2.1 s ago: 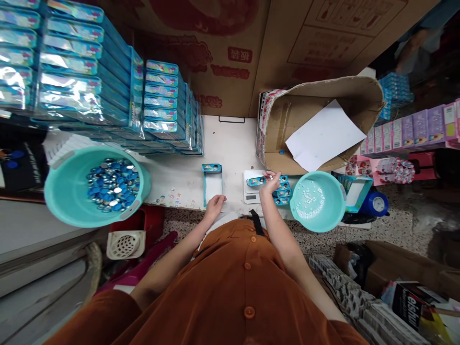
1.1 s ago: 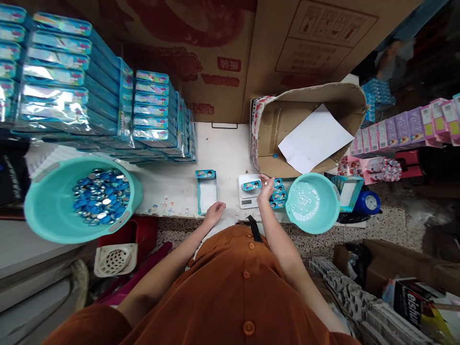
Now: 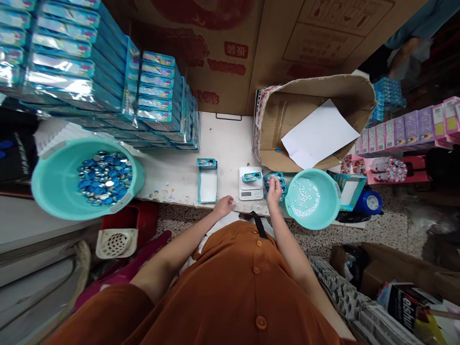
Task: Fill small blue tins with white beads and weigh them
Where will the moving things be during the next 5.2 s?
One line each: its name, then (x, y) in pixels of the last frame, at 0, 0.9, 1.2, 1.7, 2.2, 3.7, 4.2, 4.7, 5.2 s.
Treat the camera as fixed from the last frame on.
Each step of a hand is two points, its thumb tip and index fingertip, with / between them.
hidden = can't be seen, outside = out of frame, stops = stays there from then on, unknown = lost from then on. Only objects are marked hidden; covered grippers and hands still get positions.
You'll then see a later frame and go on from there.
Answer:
handful of white beads: hidden hidden hidden hidden hidden (273, 176) (264, 174) (266, 174) hidden
left hand: (235, 205)/(233, 202) (256, 186)/(251, 186) (264, 176)/(259, 175) (257, 215)/(252, 214) (259, 216)/(254, 215) (212, 213)/(210, 212) (196, 217)/(196, 217) (195, 214)/(194, 214) (210, 214)/(207, 214)
right hand: (274, 181)/(271, 177) (306, 193)/(308, 190) (293, 186)/(295, 180) (287, 195)/(284, 193) (286, 196)/(289, 203) (282, 171)/(277, 172) (277, 167)/(264, 168) (278, 170)/(265, 172) (299, 206)/(303, 202)

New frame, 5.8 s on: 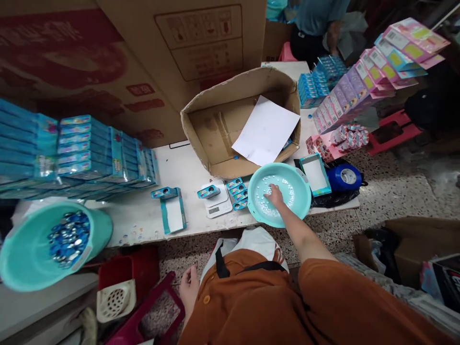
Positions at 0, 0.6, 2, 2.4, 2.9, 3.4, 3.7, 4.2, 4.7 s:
handful of white beads: hidden hidden (271, 201) (241, 196) (213, 191) hidden hidden hidden hidden
left hand: (194, 268)/(195, 268) (205, 258)/(208, 259) (176, 233)/(179, 233) (177, 236)/(182, 237) (167, 239)/(175, 240) stops
right hand: (266, 195)/(268, 186) (270, 194)/(269, 192) (272, 194)/(272, 196) (236, 192)/(239, 190) (206, 187)/(208, 185) (210, 189)/(210, 186) stops

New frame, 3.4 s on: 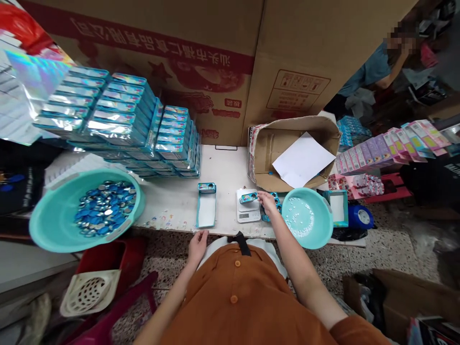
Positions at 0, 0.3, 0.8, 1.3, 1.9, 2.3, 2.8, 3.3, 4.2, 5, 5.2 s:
left hand: (208, 231)/(209, 234) (208, 229)/(209, 232) (206, 230)/(208, 233) (207, 231)/(208, 233) (215, 229)/(216, 229) (249, 206)/(246, 188) (247, 203)/(246, 187) (244, 213)/(241, 201) (251, 256)/(244, 249) (243, 264)/(233, 261) (245, 262)/(237, 258)
right hand: (258, 195)/(257, 193) (259, 199)/(256, 196) (258, 197)/(253, 194) (257, 197)/(253, 194) (287, 213)/(289, 209) (293, 229)/(295, 225) (298, 240)/(300, 236) (298, 234)/(298, 229) (294, 230)/(290, 219) (282, 216)/(278, 212) (281, 213)/(281, 214)

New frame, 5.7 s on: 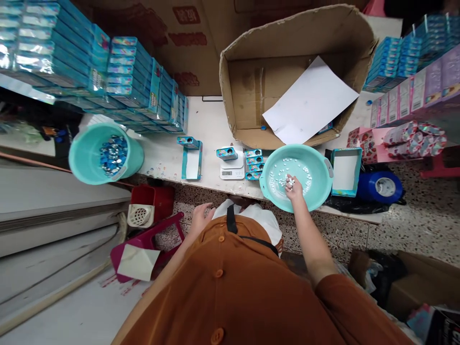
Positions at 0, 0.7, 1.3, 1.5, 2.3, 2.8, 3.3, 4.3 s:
handful of white beads: (290, 182) (286, 187) (269, 174) (246, 157) (233, 148) (231, 148) (231, 147) hidden
left hand: (214, 209)/(213, 206) (203, 191)/(205, 189) (195, 185)/(199, 184) (191, 184)/(195, 183) (177, 188)/(182, 187) stops
right hand: (293, 176)/(288, 176) (289, 177)/(288, 181) (274, 167)/(270, 167) (253, 150)/(249, 152) (246, 135)/(238, 144) (246, 136)/(237, 145) (246, 137)/(237, 145) (242, 136)/(234, 145)

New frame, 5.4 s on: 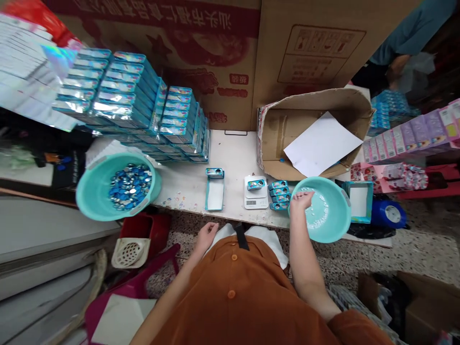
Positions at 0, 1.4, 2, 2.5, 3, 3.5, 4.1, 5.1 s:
left hand: (216, 224)/(216, 227) (244, 192)/(244, 190) (237, 193)/(238, 191) (242, 187)/(243, 187) (246, 185)/(246, 183) (252, 185)/(253, 182) stops

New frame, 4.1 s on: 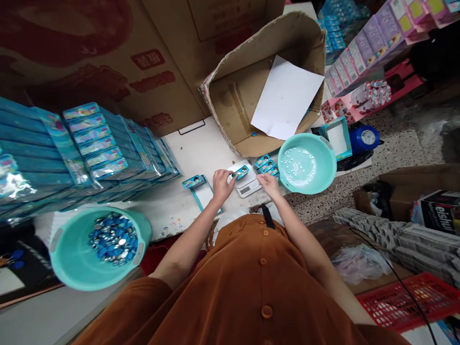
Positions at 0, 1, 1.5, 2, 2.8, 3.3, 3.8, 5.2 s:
left hand: (236, 177)/(235, 175) (237, 176)/(237, 174) (235, 179)/(234, 177) (231, 180)/(230, 177) (234, 177)/(234, 175) (243, 172)/(244, 171) (241, 176)/(239, 168) (242, 179)/(238, 170)
right hand: (257, 177)/(257, 179) (272, 180)/(271, 179) (257, 170)/(257, 177) (242, 163)/(246, 167) (275, 186)/(273, 188) (280, 191)/(278, 193) (282, 195)/(281, 197) (292, 215)/(293, 212)

